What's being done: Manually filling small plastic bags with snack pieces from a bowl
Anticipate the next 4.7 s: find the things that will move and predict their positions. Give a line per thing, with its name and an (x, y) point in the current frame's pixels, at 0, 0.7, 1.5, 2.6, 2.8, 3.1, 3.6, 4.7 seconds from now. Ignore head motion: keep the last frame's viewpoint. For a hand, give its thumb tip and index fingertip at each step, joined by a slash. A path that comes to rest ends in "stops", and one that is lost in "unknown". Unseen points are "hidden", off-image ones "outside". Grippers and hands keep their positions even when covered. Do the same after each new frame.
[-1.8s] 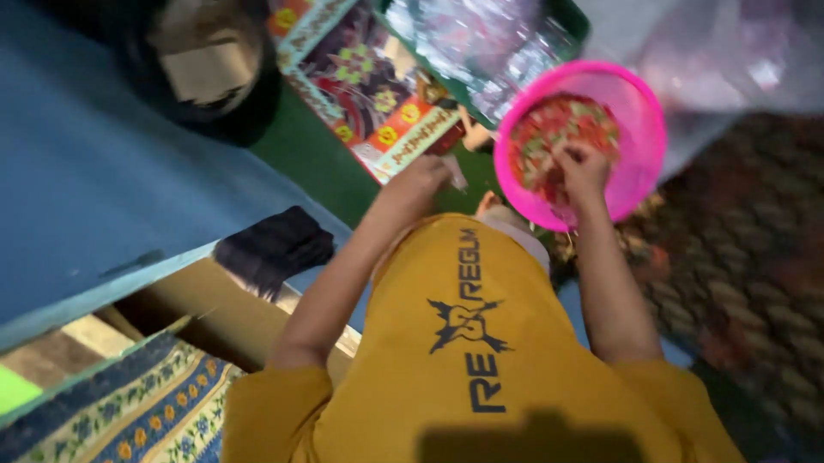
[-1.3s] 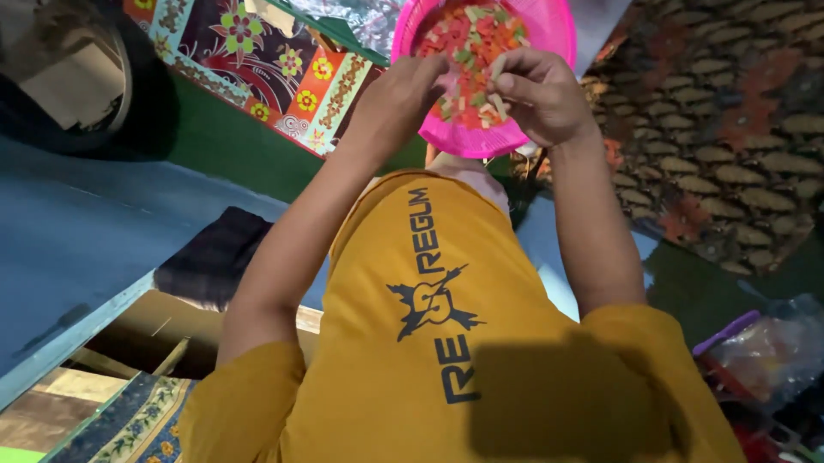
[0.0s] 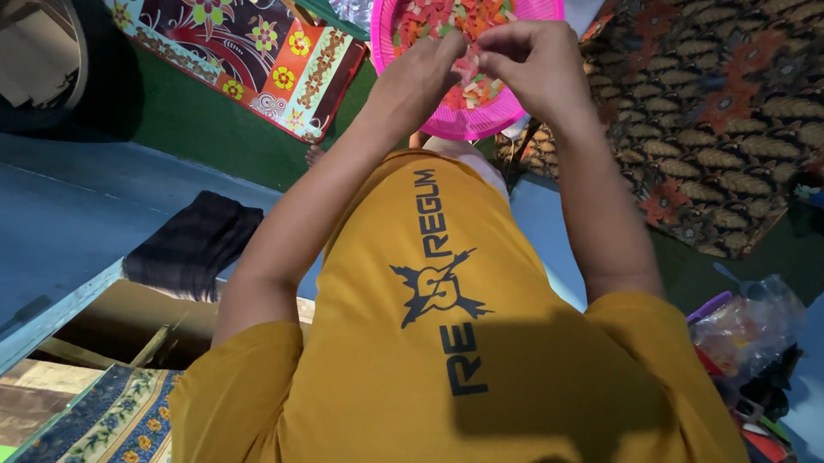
small clear plastic bag: (467, 67) (463, 53) (425, 93) (387, 104) (397, 100) (417, 95) hidden hidden
left hand: (456, 77)/(454, 54) (448, 67)/(444, 62) (414, 93)/(412, 84) (383, 107)/(382, 99) (391, 106)/(390, 102) (414, 99)/(407, 86) (424, 113)/(418, 98) outside
right hand: (489, 62)/(482, 46) (484, 55)/(484, 49) (425, 92)/(427, 83) (392, 107)/(394, 105) (402, 103)/(402, 103) (431, 90)/(428, 86) outside (459, 135)/(457, 128)

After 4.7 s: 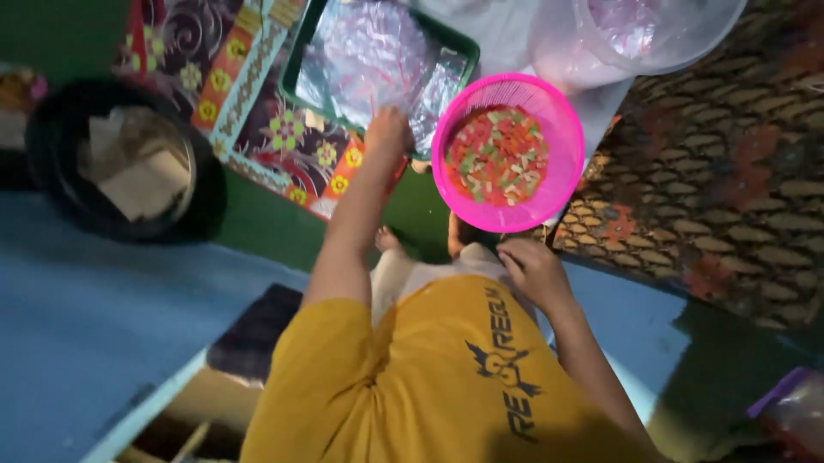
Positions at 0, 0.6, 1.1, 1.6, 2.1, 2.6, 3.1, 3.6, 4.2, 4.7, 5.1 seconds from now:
small clear plastic bag: hidden (408, 79) (471, 232) (442, 254) (417, 248) (418, 245) (411, 263) (401, 251) (399, 240) (446, 192) (470, 197)
left hand: (403, 129)/(403, 125) (415, 109)/(415, 101) (473, 237)/(469, 231) (443, 266)/(439, 259) (416, 267)/(413, 259) (414, 269)/(420, 261) (403, 272)/(409, 266) (402, 261)/(399, 258) (395, 249)/(394, 248) (445, 203)/(441, 177) (465, 206)/(462, 184)
right hand: (501, 256)/(499, 250) (476, 249)/(472, 242) (475, 240)/(477, 228) (445, 251)/(447, 249) (416, 258)/(419, 255) (429, 251)/(429, 247) (464, 215)/(465, 213) (479, 201)/(477, 186) (531, 160)/(528, 153) (510, 190)/(507, 160) (499, 200)/(476, 167)

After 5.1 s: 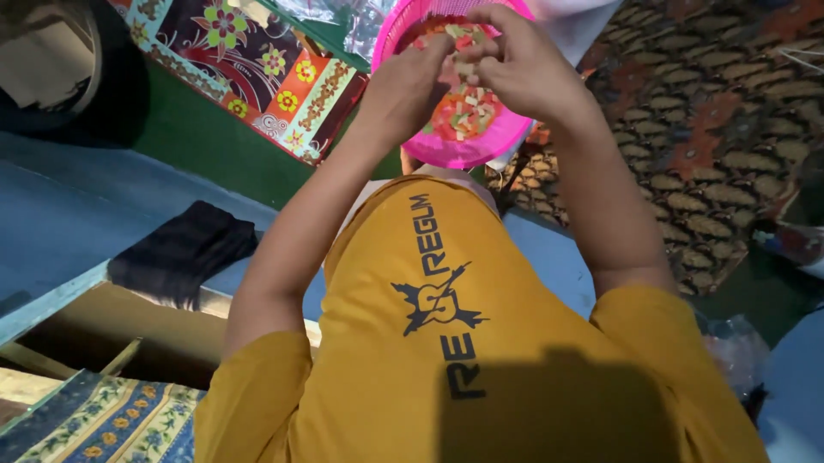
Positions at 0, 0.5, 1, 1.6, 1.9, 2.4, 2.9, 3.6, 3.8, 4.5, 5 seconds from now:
small clear plastic bag: (452, 71) (419, 102) (403, 135) (398, 137) (370, 158) (386, 140) hidden hidden hidden hidden hidden
small clear plastic bag: hidden hidden hidden hidden hidden hidden hidden hidden hidden outside (386, 1)
left hand: (444, 84)/(444, 49) (427, 126)/(428, 117) (397, 147)/(388, 117) (388, 145)/(387, 141) (367, 163)/(361, 161) (339, 184)/(328, 167) (339, 195)/(330, 174) outside outside outside (379, 1)/outside
right hand: (488, 71)/(465, 22) (472, 129)/(462, 100) (413, 142)/(409, 123) (398, 141)/(399, 135) (383, 159)/(381, 157) (399, 130)/(384, 138) outside (501, 134)/(498, 124) (538, 141)/(538, 132) (519, 153)/(517, 144) (475, 141)/(489, 103)

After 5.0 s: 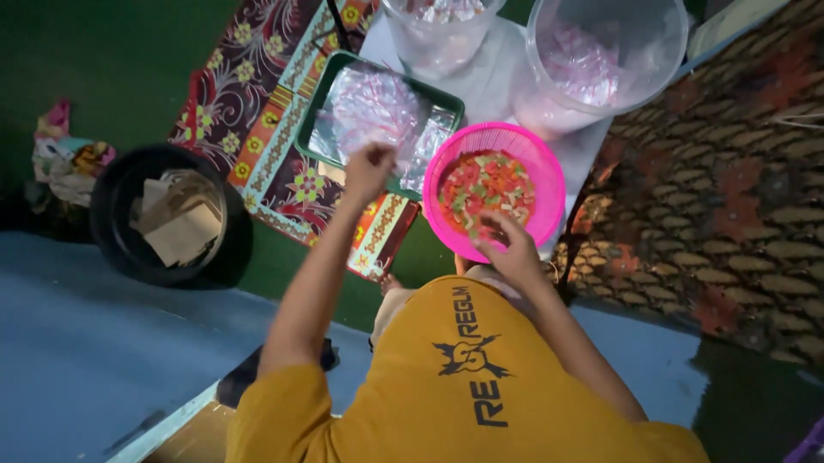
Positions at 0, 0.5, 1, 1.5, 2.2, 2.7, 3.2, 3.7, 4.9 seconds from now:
small clear plastic bag: (397, 157) (398, 237) (396, 248) (409, 262) (404, 256) (415, 262) (419, 263) (428, 256) (461, 222)
left hand: (391, 157)/(394, 152) (373, 244)/(368, 239) (400, 273)/(399, 262) (416, 264)/(408, 255) (404, 265)/(400, 249) (396, 278)/(405, 259) (415, 268)/(408, 269) (421, 256)/(418, 256) (454, 230)/(448, 210)
right hand: (473, 244)/(479, 214) (414, 247)/(415, 237) (403, 264)/(388, 237) (405, 273)/(409, 257) (412, 261)/(410, 256) (421, 262)/(420, 256) (470, 239)/(474, 200) (479, 217)/(480, 211) (473, 214)/(469, 200)

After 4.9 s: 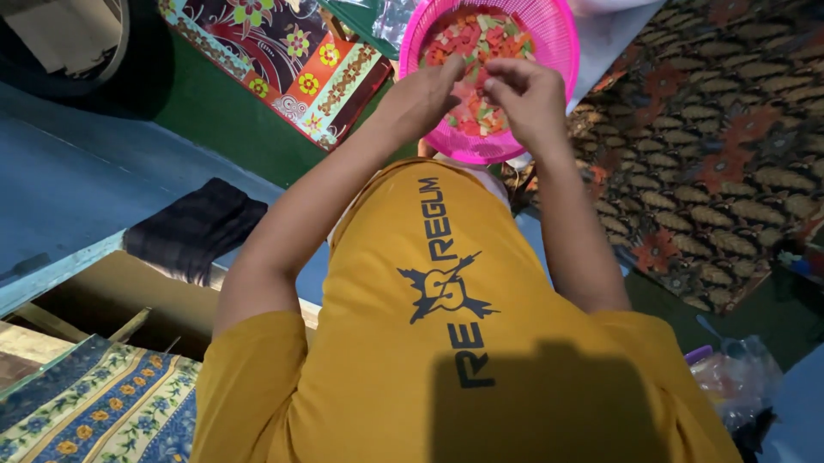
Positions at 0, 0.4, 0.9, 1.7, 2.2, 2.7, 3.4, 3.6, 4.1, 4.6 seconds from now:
small clear plastic bag: (469, 93) (467, 91) (469, 92) (464, 91) (456, 103) (436, 118) (351, 145) (340, 155) hidden hidden
left hand: (456, 100)/(457, 72) (460, 99)/(458, 71) (458, 101)/(453, 76) (460, 101)/(457, 75) (454, 111)/(449, 100) (430, 126)/(429, 116) (347, 153)/(344, 147) (335, 155)/(333, 154) (303, 183)/(305, 173) (386, 56)/(384, 54)
right hand: (489, 84)/(489, 64) (477, 90)/(476, 65) (485, 89)/(482, 69) (465, 97)/(468, 82) (460, 109)/(462, 90) (443, 120)/(444, 108) (354, 149)/(353, 148) (337, 160)/(339, 153) outside (468, 137)/(462, 125)

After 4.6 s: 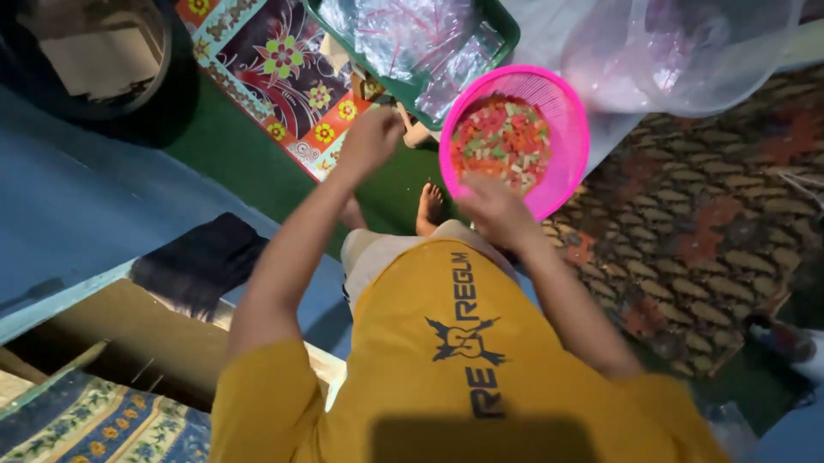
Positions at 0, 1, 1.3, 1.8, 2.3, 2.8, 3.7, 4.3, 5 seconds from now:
small clear plastic bag: hidden (422, 63) (423, 177) (351, 208) (422, 176) (461, 206) (392, 207) (413, 187) (457, 169)
left hand: (398, 130)/(397, 128) (416, 79)/(429, 75) (405, 182)/(407, 162) (334, 208)/(333, 199) (403, 185)/(397, 171) (467, 206)/(460, 196) (382, 217)/(392, 210) (407, 208)/(410, 200) (447, 186)/(451, 176)
right hand: (467, 207)/(462, 197) (502, 177)/(516, 151) (439, 181)/(440, 166) (362, 215)/(369, 198) (450, 176)/(467, 158) (463, 212)/(469, 197) (433, 204)/(435, 194) (472, 161)/(470, 147) (502, 170)/(501, 157)

